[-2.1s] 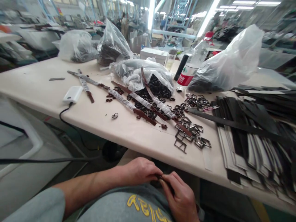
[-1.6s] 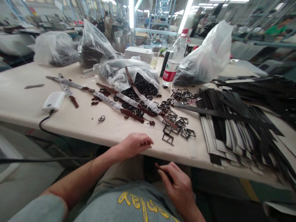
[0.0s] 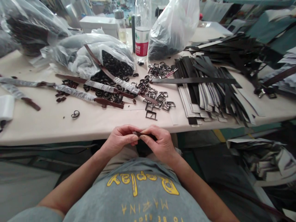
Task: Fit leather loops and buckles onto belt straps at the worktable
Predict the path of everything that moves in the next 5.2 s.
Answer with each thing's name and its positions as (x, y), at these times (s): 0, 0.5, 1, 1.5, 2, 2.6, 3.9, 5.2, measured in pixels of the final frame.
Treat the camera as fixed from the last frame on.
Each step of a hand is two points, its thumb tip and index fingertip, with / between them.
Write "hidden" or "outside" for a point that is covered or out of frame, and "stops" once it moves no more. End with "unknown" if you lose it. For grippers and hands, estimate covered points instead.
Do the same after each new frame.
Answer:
brown leather strap with plastic wrap: (150, 136) (149, 144) (148, 145) (139, 145) (141, 148) (136, 150) (133, 152) (185, 131)
small brown leather loop: (137, 133) (138, 141) (139, 142) (134, 142) (132, 142) (140, 151) (142, 156) hidden
left hand: (140, 138)/(140, 131) (141, 144)/(146, 137) (137, 141)/(140, 139) (133, 140)/(135, 140) (133, 141)/(135, 141) (140, 154)/(143, 149) (141, 159)/(148, 154) (143, 147)/(145, 145)
right hand: (142, 135)/(142, 138) (140, 144)/(141, 147) (139, 144)/(139, 144) (135, 149)/(140, 150) (136, 155)/(140, 151) (135, 157)/(135, 157) (137, 162)/(136, 161) (242, 108)/(225, 116)

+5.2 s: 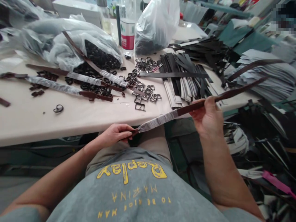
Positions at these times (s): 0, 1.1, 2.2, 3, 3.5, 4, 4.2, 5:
brown leather strap with plastic wrap: (169, 117) (137, 151) (135, 148) (133, 145) (135, 147) (134, 148) (137, 145) (134, 145)
left hand: (133, 134)/(135, 133) (134, 160)/(125, 164) (130, 148)/(125, 156) (125, 146)/(124, 150) (128, 147)/(127, 151) (127, 146)/(127, 153) (124, 141)/(129, 142) (127, 143)/(131, 135)
right hand: (209, 94)/(199, 102) (137, 155)/(145, 158) (128, 153)/(126, 145) (131, 148)/(129, 143) (130, 149)/(128, 147) (130, 148)/(130, 150) (134, 144)/(133, 147) (131, 144)/(131, 146)

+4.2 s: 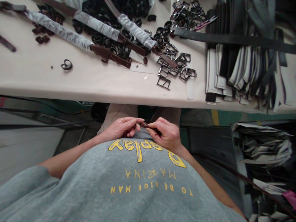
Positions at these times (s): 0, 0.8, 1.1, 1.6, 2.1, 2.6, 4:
brown leather strap with plastic wrap: (152, 128) (148, 128) (149, 127) (149, 127) (148, 127) (144, 124) (145, 125)
left hand: (139, 121)/(142, 122) (141, 124)/(146, 115) (141, 124)/(138, 123) (142, 125)/(143, 123) (144, 120)/(145, 120) (146, 124)/(145, 123) (142, 121)/(142, 119)
right hand: (149, 127)/(147, 129) (145, 125)/(144, 127) (147, 126)/(145, 129) (146, 127)/(144, 129) (143, 128)/(144, 126) (146, 124)/(149, 132) (143, 130)/(145, 121)

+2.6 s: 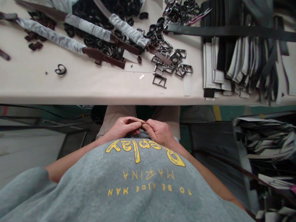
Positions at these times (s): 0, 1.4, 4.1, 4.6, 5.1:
brown leather strap with plastic wrap: (142, 125) (143, 127) outside outside outside
brown leather strap with plastic wrap: (52, 35) (52, 35) (52, 35) (54, 38) (70, 39)
right hand: (143, 125)/(147, 133) (141, 130)/(143, 122) unknown

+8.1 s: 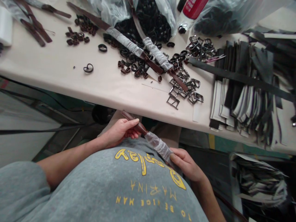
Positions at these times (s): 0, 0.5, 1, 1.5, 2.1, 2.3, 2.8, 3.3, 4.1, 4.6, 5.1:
brown leather strap with plastic wrap: (166, 154) (172, 152) (260, 179) (192, 143) (201, 168) (212, 160) (228, 167) (185, 147) (164, 135) (166, 136) (176, 129)
small brown leather loop: hidden hidden hidden hidden hidden hidden hidden hidden (123, 66) (124, 67) (129, 67)
left hand: (140, 121)/(140, 130) (145, 125)/(145, 124) (171, 138)/(173, 136) (205, 114)/(199, 114) (179, 111)/(184, 104) (174, 107)/(179, 106) (154, 112)/(152, 119) (157, 120)/(153, 128) (160, 126)/(157, 136) (126, 74)/(128, 71) (133, 71)/(124, 73)
right hand: (169, 155)/(169, 165) (170, 157)/(169, 161) (260, 166)/(239, 167) (185, 159)/(186, 163) (195, 159)/(180, 155) (203, 155)/(200, 162) (221, 164)/(226, 176) (183, 148)/(178, 141) (159, 135)/(156, 130) (161, 135)/(159, 133) (170, 125)/(167, 124)

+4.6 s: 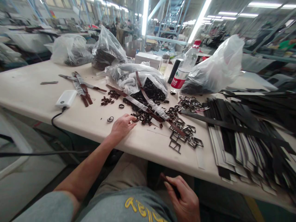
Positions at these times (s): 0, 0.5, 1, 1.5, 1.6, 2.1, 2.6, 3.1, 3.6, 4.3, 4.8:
brown leather strap with plastic wrap: (172, 186) (179, 176) (175, 166) (174, 174) (173, 177) (164, 179) (160, 181) (164, 186) (157, 195) (158, 194) (162, 179)
small brown leather loop: (135, 120) (138, 122) (166, 155) (168, 168) (167, 170) (161, 173) (166, 182) (159, 171) (158, 188) (160, 193) (163, 177)
left hand: (135, 123)/(137, 121) (141, 124)/(135, 124) (164, 155)/(156, 157) (166, 172)/(166, 165) (164, 173)/(164, 168) (157, 170)/(157, 167) (162, 185)/(162, 179) (156, 169)/(154, 167) (155, 189)/(155, 182) (155, 193)/(156, 186) (161, 179)/(163, 174)
right hand: (167, 184)/(164, 182) (173, 171)/(170, 170) (169, 161)/(166, 160) (165, 170)/(165, 172) (162, 173)/(162, 173) (158, 181)/(162, 185) (155, 184)/(156, 189) (158, 192)/(163, 193) (154, 202)/(151, 210) (156, 200)/(159, 208) (157, 181)/(158, 185)

